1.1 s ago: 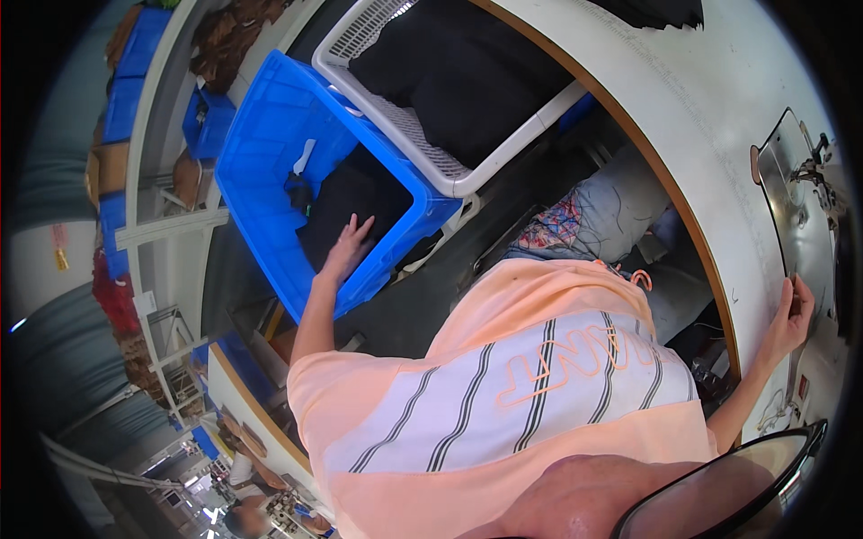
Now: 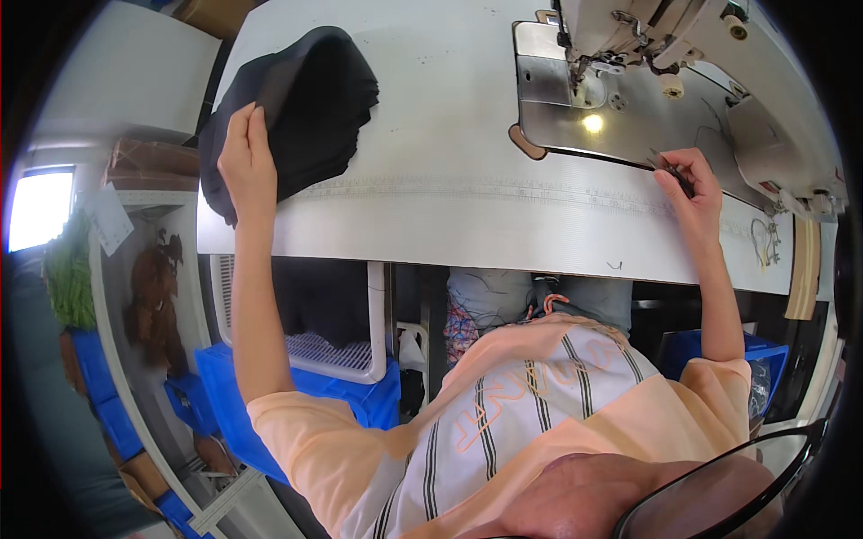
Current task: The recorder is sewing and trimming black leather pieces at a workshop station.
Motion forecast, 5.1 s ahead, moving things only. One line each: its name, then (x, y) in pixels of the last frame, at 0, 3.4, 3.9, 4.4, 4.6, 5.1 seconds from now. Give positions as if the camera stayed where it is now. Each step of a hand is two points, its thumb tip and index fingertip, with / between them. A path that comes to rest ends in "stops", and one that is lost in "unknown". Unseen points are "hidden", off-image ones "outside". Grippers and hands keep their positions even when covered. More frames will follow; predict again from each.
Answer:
black thread snips: (677, 175) hidden hidden (831, 224) (736, 238) (561, 197)
black studded leather piece: (305, 97) (566, 107) (564, 101) (563, 99) (533, 160) (504, 214)
left hand: (273, 114)/(273, 106) (546, 134)/(569, 107) (538, 129)/(569, 98) (539, 131)/(567, 99) (511, 221)/(532, 185) (486, 243)/(480, 232)

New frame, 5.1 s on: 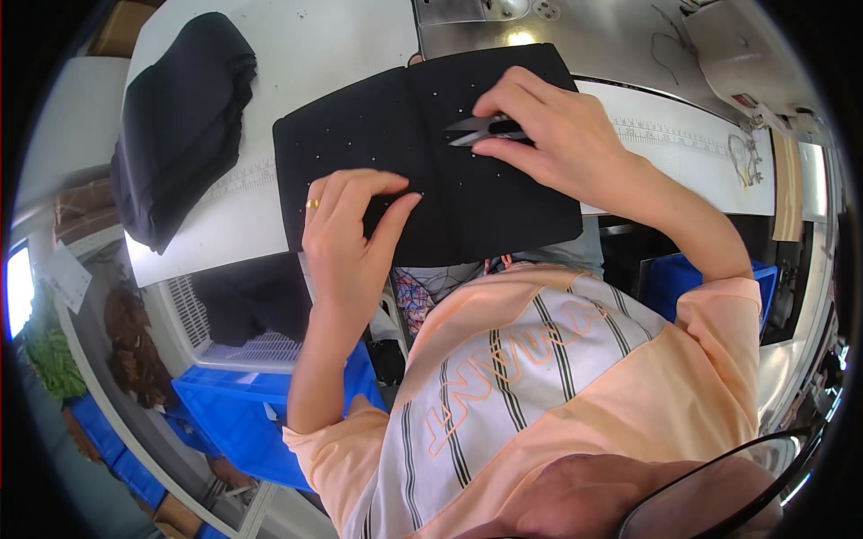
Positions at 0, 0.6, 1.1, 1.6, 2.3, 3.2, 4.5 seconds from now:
black thread snips: (491, 129) (491, 157) (468, 152) (595, 72) (630, 48) (628, 70) (606, 83)
black studded leather piece: (427, 162) (430, 152) (430, 149) (433, 157) (224, 433) hidden hidden
black leather piece: (182, 124) (182, 124) (182, 124) (182, 124) hidden (187, 105) (217, 72)
left hand: (408, 201)/(396, 190) (413, 160)/(413, 154) (419, 157)/(419, 153) (353, 319)/(350, 293) (260, 481)/(235, 466) (191, 136)/(187, 127) (238, 125)/(236, 118)
right hand: (490, 147)/(488, 112) (488, 176)/(498, 146) (466, 167)/(480, 141) (572, 83)/(585, 67) (600, 46)/(598, 33) (598, 67)/(601, 51) (563, 83)/(557, 52)

